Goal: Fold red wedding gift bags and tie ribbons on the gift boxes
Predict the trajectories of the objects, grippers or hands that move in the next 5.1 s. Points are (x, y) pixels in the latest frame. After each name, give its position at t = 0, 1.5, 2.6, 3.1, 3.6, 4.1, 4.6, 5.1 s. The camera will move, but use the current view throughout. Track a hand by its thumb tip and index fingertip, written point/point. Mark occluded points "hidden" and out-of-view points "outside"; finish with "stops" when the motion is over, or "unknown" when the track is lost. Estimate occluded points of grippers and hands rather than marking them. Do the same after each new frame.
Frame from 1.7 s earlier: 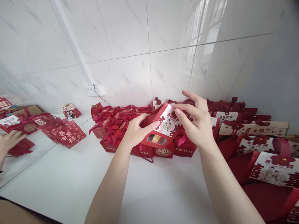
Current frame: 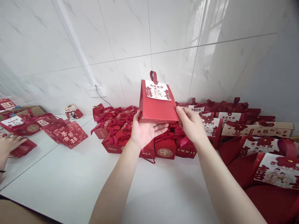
red wedding gift box with white couple card and loop handle: (158, 103) (148, 104) (153, 110) (159, 113) (162, 119) (164, 125) (162, 135) (167, 148)
left hand: (141, 110)/(161, 112) (130, 108)/(142, 104) (141, 113)/(143, 110) unknown
right hand: (176, 107)/(181, 120) (171, 117)/(180, 127) (163, 121)/(162, 128) (174, 120)/(177, 131) (175, 124)/(180, 135) (182, 114)/(181, 103) (176, 122)/(174, 115) (177, 124)/(172, 124)

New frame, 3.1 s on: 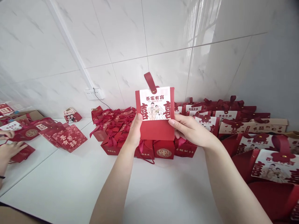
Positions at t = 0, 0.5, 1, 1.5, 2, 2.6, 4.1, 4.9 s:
red wedding gift box with white couple card and loop handle: (156, 114) (159, 120) (161, 126) (160, 135) (164, 148) (165, 145) (167, 152) (164, 151)
right hand: (170, 120)/(174, 131) (172, 124)/(177, 135) (178, 115)/(177, 104) (172, 123)/(171, 116) (173, 124)/(168, 124) (167, 123)/(173, 125) (166, 116)/(177, 129) (163, 125)/(165, 131)

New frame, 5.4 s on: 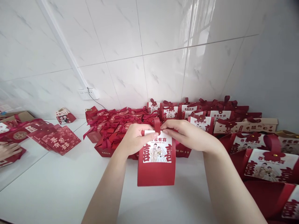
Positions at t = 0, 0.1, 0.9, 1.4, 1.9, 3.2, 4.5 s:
red wedding gift box with white couple card and loop handle: (157, 157) (158, 156) (164, 150) (167, 141) (159, 141) (170, 121) (167, 124)
left hand: (158, 135)/(153, 140) (160, 135)/(154, 140) (157, 121)/(154, 132) (152, 118)/(152, 125) (148, 117)/(150, 121) (163, 128)/(160, 117) (159, 124)/(154, 114)
right hand: (164, 130)/(164, 137) (164, 129)/(164, 136) (162, 119)/(169, 127) (167, 110)/(169, 120) (161, 119)/(165, 124) (192, 98)/(188, 112) (179, 101)/(174, 103)

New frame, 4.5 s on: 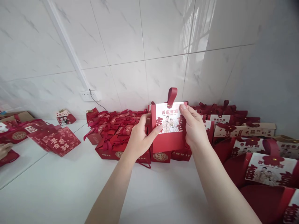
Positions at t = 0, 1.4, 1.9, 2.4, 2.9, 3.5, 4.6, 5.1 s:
red wedding gift box with white couple card and loop handle: (169, 127) (173, 143) (155, 117) (172, 99) (155, 97) (157, 105) (173, 138) (173, 140)
left hand: (161, 127)/(156, 117) (166, 149)/(173, 125) (157, 125)/(147, 110) (139, 113)/(142, 107) (148, 117)/(144, 106) (152, 121)/(151, 113) (159, 142)/(162, 130) (160, 139)/(162, 134)
right hand: (181, 105)/(176, 107) (184, 103)/(174, 113) (164, 120)/(175, 129) (188, 105)/(188, 120) (172, 112)/(173, 121) (171, 116)/(165, 117) (182, 114)/(177, 102) (183, 112)/(175, 106)

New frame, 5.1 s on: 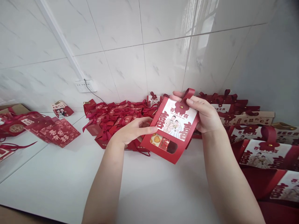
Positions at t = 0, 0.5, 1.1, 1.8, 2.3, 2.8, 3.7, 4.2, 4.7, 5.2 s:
red wedding gift box with white couple card and loop handle: (171, 128) (173, 127) (173, 126) (169, 121) (169, 121) (169, 122) (172, 118) (172, 124) (168, 122) (170, 122)
left hand: (158, 128)/(160, 123) (159, 127)/(161, 123) (160, 125)/(161, 122) (157, 122)/(159, 117) (157, 123)/(158, 115) (158, 124)/(160, 115) (158, 119)/(161, 114) (160, 127)/(161, 117) (158, 129)/(157, 116) (160, 130)/(158, 119)
right hand: (183, 99)/(174, 94) (183, 98)/(176, 94) (190, 94)/(181, 89) (184, 95)/(184, 100) (188, 92)/(186, 96) (183, 95)/(184, 98) (187, 94)/(186, 93) (189, 96)/(193, 85) (179, 102)/(184, 107) (180, 102)/(185, 106)

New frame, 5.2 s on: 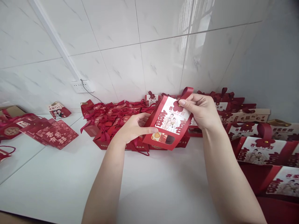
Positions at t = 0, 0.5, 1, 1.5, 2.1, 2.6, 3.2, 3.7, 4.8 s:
red wedding gift box with white couple card and loop handle: (168, 121) (169, 121) (156, 103) (155, 115) (150, 123) (156, 119) (161, 113) (162, 122) (154, 107)
left hand: (158, 130)/(156, 119) (159, 124)/(157, 113) (142, 105)/(140, 105) (140, 105)/(147, 107) (135, 103)/(137, 109) (140, 108)/(143, 106) (154, 114)/(151, 106) (158, 123)/(157, 115) (152, 119)/(152, 113)
right hand: (178, 101)/(183, 105) (179, 96)/(181, 100) (172, 96)/(172, 97) (165, 103)/(159, 112) (161, 108)/(160, 117) (167, 103)/(173, 112) (173, 98)/(174, 106) (164, 106)/(159, 100) (178, 102)/(175, 98)

